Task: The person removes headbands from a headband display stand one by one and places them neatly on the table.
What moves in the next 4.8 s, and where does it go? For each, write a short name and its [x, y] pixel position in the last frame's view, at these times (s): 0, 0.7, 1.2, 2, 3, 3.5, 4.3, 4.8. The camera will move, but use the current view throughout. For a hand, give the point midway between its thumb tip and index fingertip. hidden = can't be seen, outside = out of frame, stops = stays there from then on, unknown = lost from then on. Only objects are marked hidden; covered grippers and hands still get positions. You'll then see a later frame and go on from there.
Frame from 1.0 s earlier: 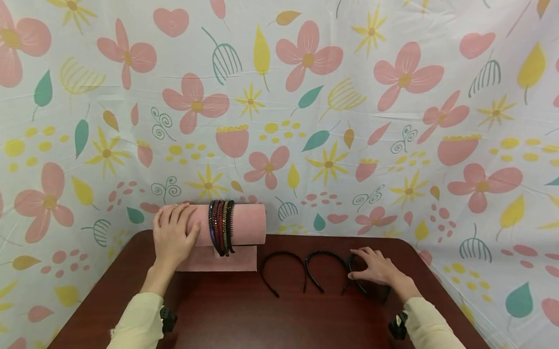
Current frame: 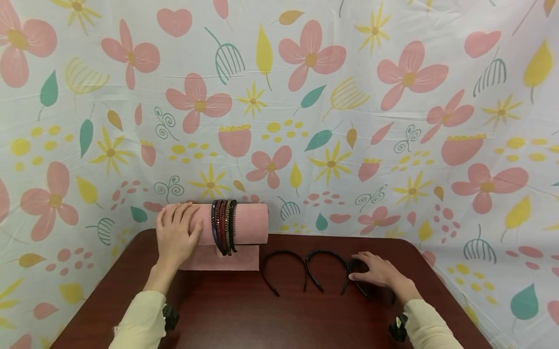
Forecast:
right hand: [360, 266] [346, 249] [329, 242] [300, 226] [271, 217] [255, 218] [239, 222] [239, 222]

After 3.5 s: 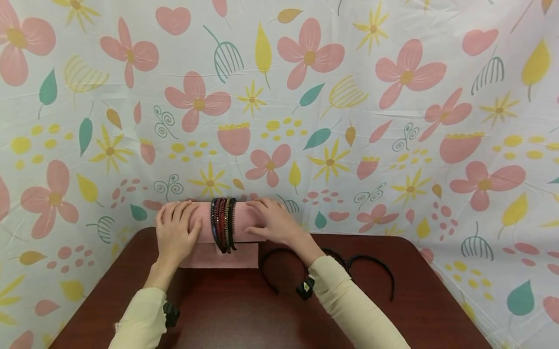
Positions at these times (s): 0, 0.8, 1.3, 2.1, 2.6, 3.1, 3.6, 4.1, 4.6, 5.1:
black toothed headband: [233, 223] [233, 223] [233, 223] [242, 223] [254, 223] [267, 221] [281, 223] [297, 227] [317, 229] [336, 233]
right hand: [255, 216] [239, 220] [239, 220] [249, 221] [260, 220] [272, 219] [283, 220] [298, 221] [315, 222] [335, 225]

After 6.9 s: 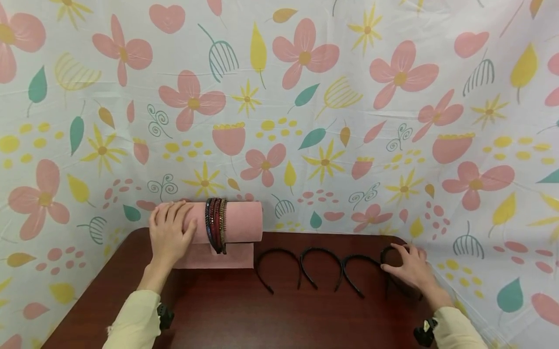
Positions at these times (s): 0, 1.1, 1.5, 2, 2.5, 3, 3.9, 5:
black toothed headband: [400, 269] [405, 279] [409, 280] stops
right hand: [397, 256] [400, 263] [391, 256] [372, 242] [350, 227] [327, 224] [280, 222] [231, 220]

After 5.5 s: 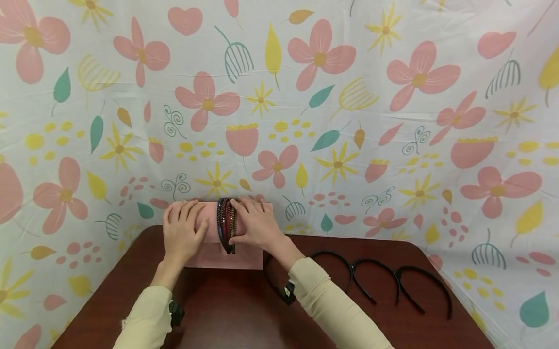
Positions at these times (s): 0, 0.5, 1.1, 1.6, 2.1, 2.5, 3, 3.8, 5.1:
gold beaded headband: [233, 225] [236, 224] [252, 224] [263, 224] [273, 226] [277, 234] [280, 252] [293, 286] [300, 315]
right hand: [240, 220] [243, 222] [257, 222] [267, 220] [275, 223] [281, 231] [283, 248] [288, 275] [287, 305]

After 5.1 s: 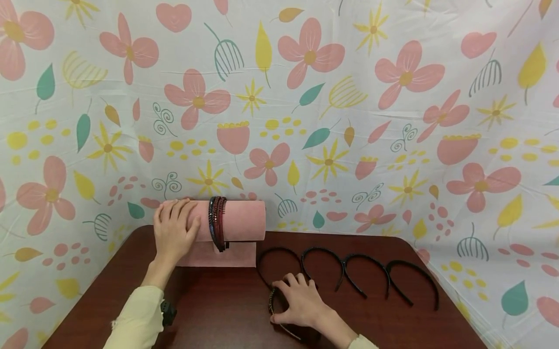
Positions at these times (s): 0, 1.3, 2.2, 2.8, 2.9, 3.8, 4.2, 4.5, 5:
right hand: [280, 301] [276, 285] [259, 240] [243, 223] [242, 221] [226, 212] [226, 211] [227, 212] [228, 215]

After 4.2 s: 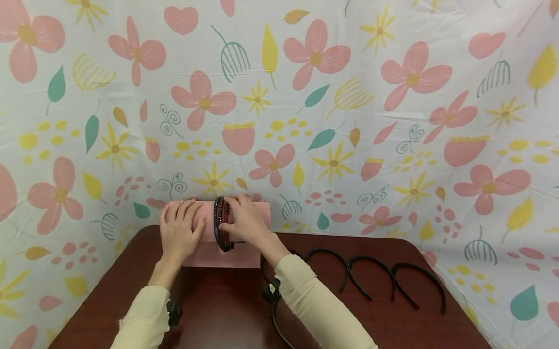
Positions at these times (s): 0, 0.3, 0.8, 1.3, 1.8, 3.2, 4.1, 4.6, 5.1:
red beaded headband: [226, 222] [226, 223] [227, 222] [229, 222] [237, 223] [264, 222] [281, 227] [293, 237] [306, 245]
right hand: [231, 211] [232, 212] [233, 216] [235, 220] [243, 219] [270, 218] [285, 224] [293, 230] [302, 236]

